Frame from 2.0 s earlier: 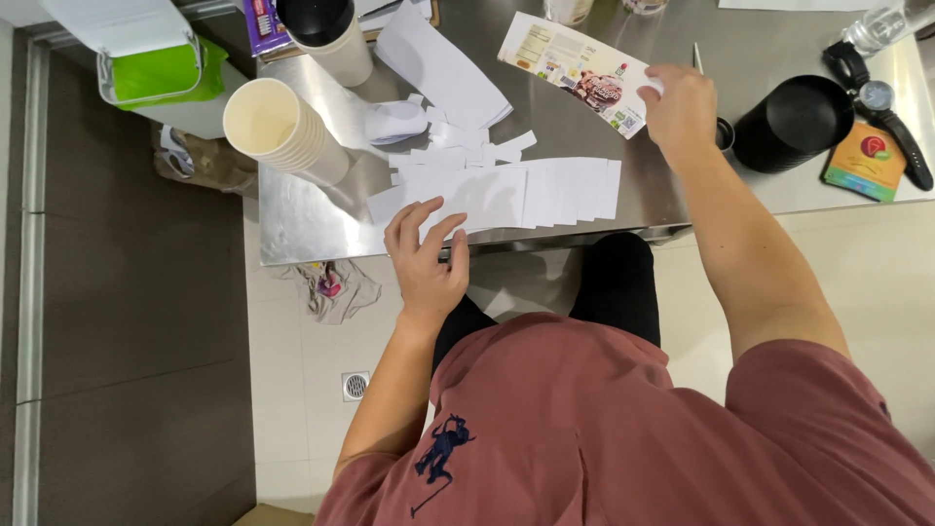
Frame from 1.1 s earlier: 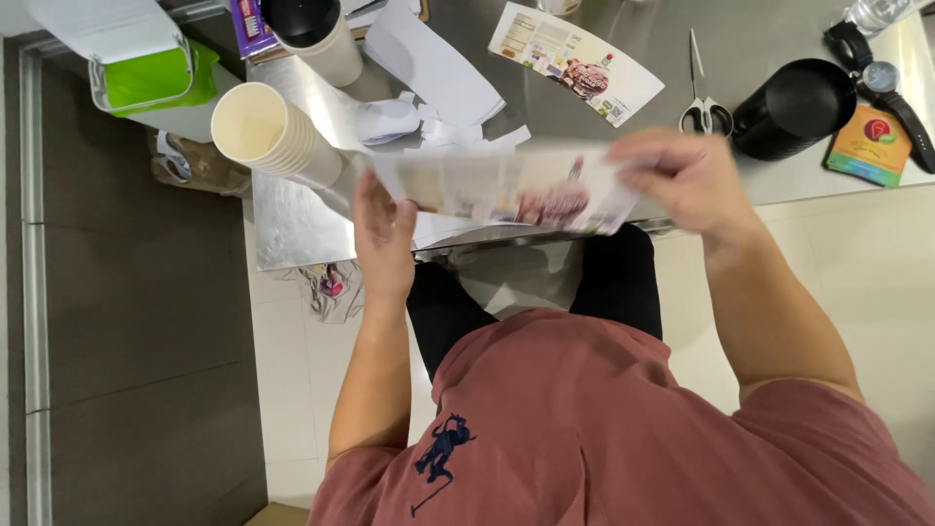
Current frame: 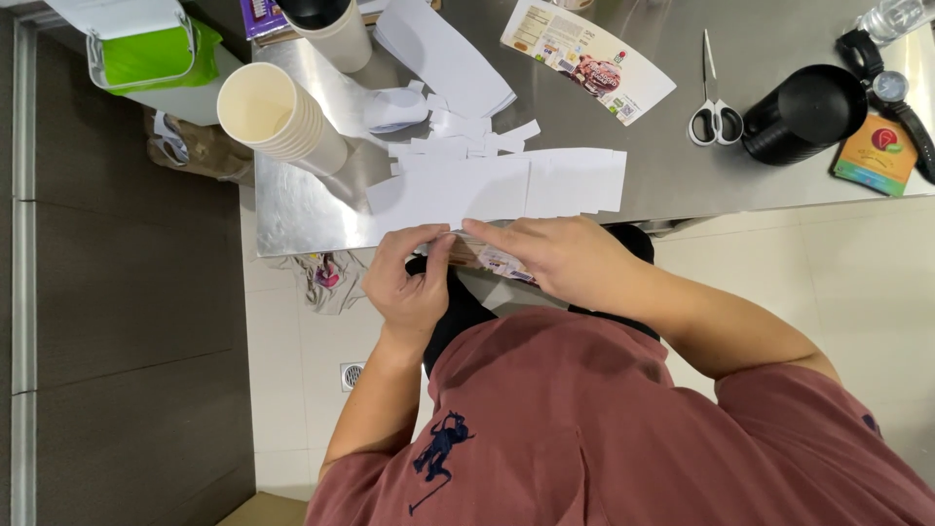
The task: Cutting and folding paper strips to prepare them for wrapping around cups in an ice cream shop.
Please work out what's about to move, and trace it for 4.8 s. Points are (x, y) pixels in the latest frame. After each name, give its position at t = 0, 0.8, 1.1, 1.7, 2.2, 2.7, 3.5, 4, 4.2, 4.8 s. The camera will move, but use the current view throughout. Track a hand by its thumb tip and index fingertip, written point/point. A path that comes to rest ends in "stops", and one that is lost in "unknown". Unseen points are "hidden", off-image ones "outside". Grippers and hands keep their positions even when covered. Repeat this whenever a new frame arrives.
printed curved paper cup label: (494, 259) (563, 228) (561, 231) (561, 231) (561, 231) (563, 230) stops
left hand: (449, 229)/(437, 228) (450, 240)/(450, 245) (455, 248)/(443, 258) stops
right hand: (516, 248)/(463, 224) (530, 233)/(479, 237) stops

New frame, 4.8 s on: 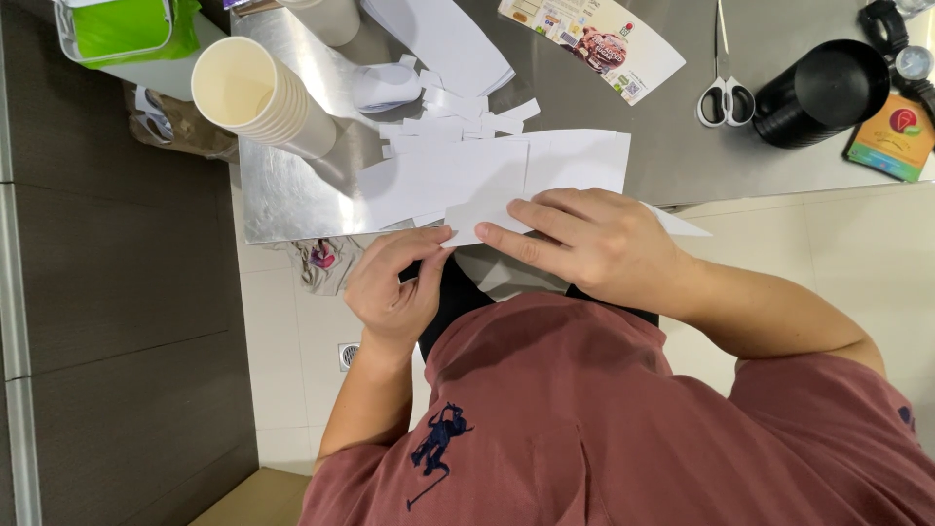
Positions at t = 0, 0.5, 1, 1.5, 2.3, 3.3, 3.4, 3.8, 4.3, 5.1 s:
printed curved paper cup label: (567, 216) (561, 219) (463, 253) (505, 286) (494, 229) (393, 190) (392, 188) (392, 180) (402, 168) (400, 158)
white-handled scissors: (723, 76) (723, 76) (723, 76) (723, 76) (723, 76) (723, 76) (723, 75) (701, 55) (543, 143) (482, 117)
left hand: (450, 237)/(439, 248) (450, 236)/(440, 249) (442, 223)/(435, 240) (477, 256)/(476, 266) (499, 246)/(437, 227) (405, 207)/(372, 188) (403, 205)/(368, 180) (410, 192)/(383, 170) (419, 169)/(378, 140) (419, 168)/(382, 146)
right hand: (532, 224)/(477, 229) (531, 225)/(476, 230) (494, 261)/(461, 234) (483, 211)/(475, 220) (560, 134)/(542, 150) (718, 127)/(733, 99) (712, 116)/(737, 99) (703, 91)/(697, 68) (549, 153)/(542, 130) (516, 156)/(509, 122)

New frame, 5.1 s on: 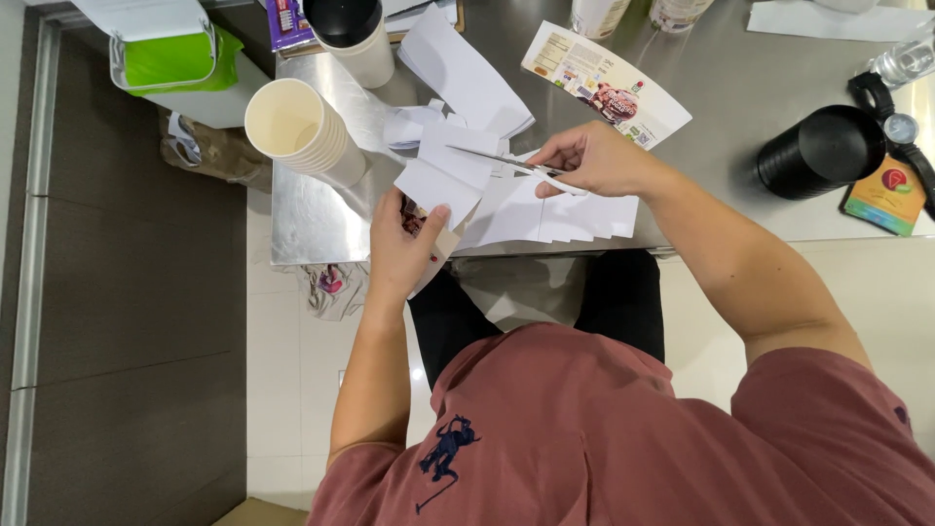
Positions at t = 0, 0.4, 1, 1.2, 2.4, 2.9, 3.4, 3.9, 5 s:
printed curved paper cup label: (438, 196) (442, 186) (449, 175) (434, 173) (463, 195) (453, 215) stops
printed curved paper cup label: (608, 83) (608, 83) (608, 83) (608, 83) (608, 83) (608, 83) (584, 80) (521, 234) (567, 248)
white-handled scissors: (523, 165) (516, 154) (504, 140) (535, 123) (709, 145) (712, 148) (716, 151) stops
left hand: (447, 205)/(411, 183) (452, 199)/(420, 179) (460, 187)/(423, 171) (440, 191)/(405, 176) (462, 229)/(483, 219) (469, 247)/(481, 236) (446, 261)/(461, 254) (433, 218)/(420, 197) (486, 264)/(476, 272)
right hand: (537, 198)/(531, 167) (535, 192)/(528, 164) (519, 179)/(514, 153) (541, 169)/(537, 138) (714, 176)/(731, 150) (664, 120)/(685, 97) (632, 93)/(635, 67) (598, 221)/(571, 199) (543, 252)/(511, 245)

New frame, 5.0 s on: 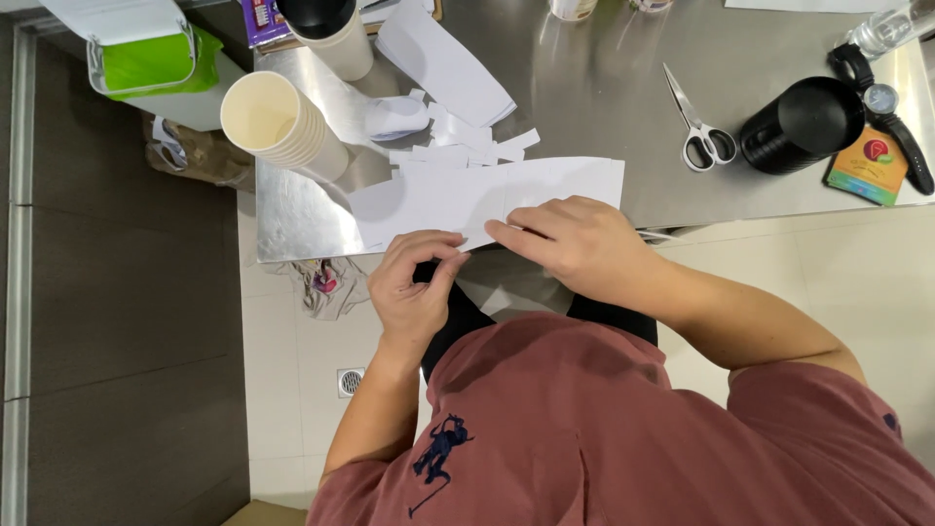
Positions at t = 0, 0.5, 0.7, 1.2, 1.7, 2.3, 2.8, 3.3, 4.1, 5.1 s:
printed curved paper cup label: (548, 226) (572, 229) (577, 231) (581, 234) (580, 234) (580, 234) (590, 231) (593, 230) (591, 231) (596, 237)
left hand: (468, 246)/(458, 254) (465, 254)/(452, 261) (468, 256)/(454, 267) (468, 258)/(458, 270) (467, 256)/(461, 268) (466, 255)/(458, 268) (470, 253)/(469, 259) (471, 253)/(463, 264) (468, 254)/(461, 267) (473, 258)/(472, 268)
right hand: (525, 231)/(492, 227) (530, 239)/(497, 237) (528, 241)/(498, 240) (530, 247)/(501, 243) (531, 247)/(504, 242) (531, 247)/(504, 242) (537, 244)/(508, 242) (536, 243)/(511, 242) (536, 245)/(509, 241) (537, 252)/(512, 250)

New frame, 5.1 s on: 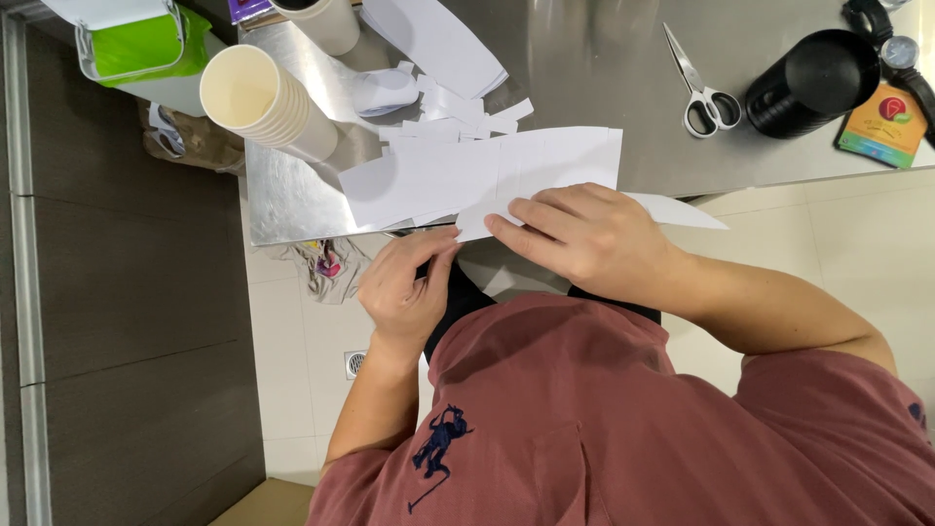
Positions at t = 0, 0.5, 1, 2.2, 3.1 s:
printed curved paper cup label: (581, 206) (582, 210) (580, 211) (577, 195) (578, 183)
left hand: (457, 232)/(456, 242) (459, 239)/(451, 250) (455, 239)/(451, 253) (457, 224)/(450, 237) (456, 213)/(447, 224)
right hand: (522, 224)/(496, 223) (520, 229)/(498, 228) (518, 229)/(496, 228) (521, 208)/(496, 207) (519, 196)/(495, 199)

